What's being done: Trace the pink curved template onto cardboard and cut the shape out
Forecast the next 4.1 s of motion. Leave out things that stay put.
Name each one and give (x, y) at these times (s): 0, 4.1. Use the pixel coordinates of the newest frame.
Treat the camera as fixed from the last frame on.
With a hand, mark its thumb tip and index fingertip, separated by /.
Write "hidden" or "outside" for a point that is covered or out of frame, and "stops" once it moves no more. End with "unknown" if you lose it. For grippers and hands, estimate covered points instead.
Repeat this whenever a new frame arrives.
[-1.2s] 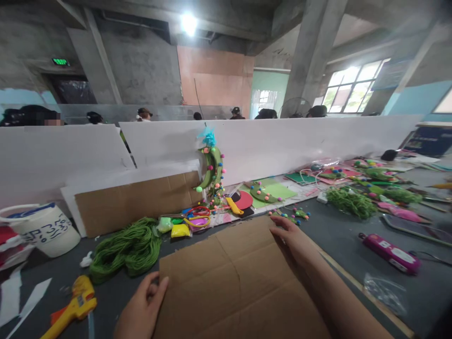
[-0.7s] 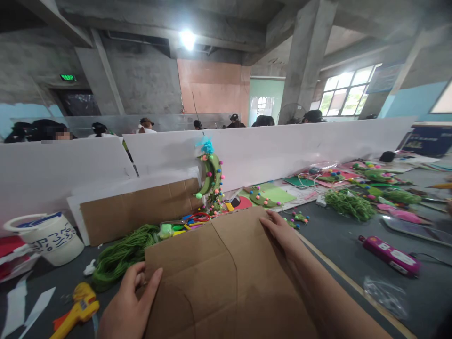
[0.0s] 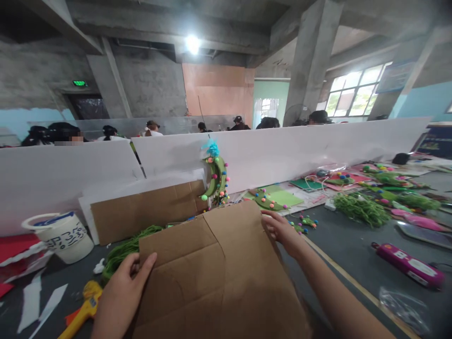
large brown cardboard sheet: (215, 273) (243, 311)
left hand: (158, 254)/(151, 262) outside/(190, 315)
right hand: (260, 219)/(256, 215) (233, 224)/(232, 219)

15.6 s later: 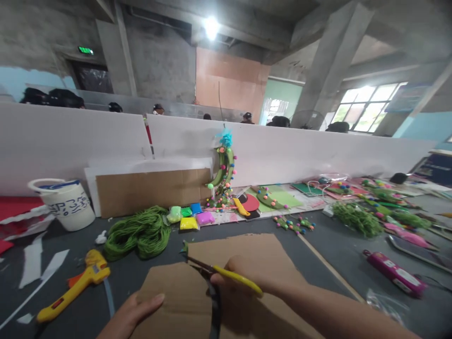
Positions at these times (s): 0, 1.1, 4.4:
large brown cardboard sheet: (244, 292) (257, 283) (177, 255)
yellow-handled scissors: (222, 274) (248, 262) (243, 220)
left hand: (166, 288)/(165, 287) (196, 254)/(195, 252) (136, 274)/(132, 272)
right hand: (211, 279)/(232, 291) (242, 253)/(240, 280) (238, 223)/(230, 227)

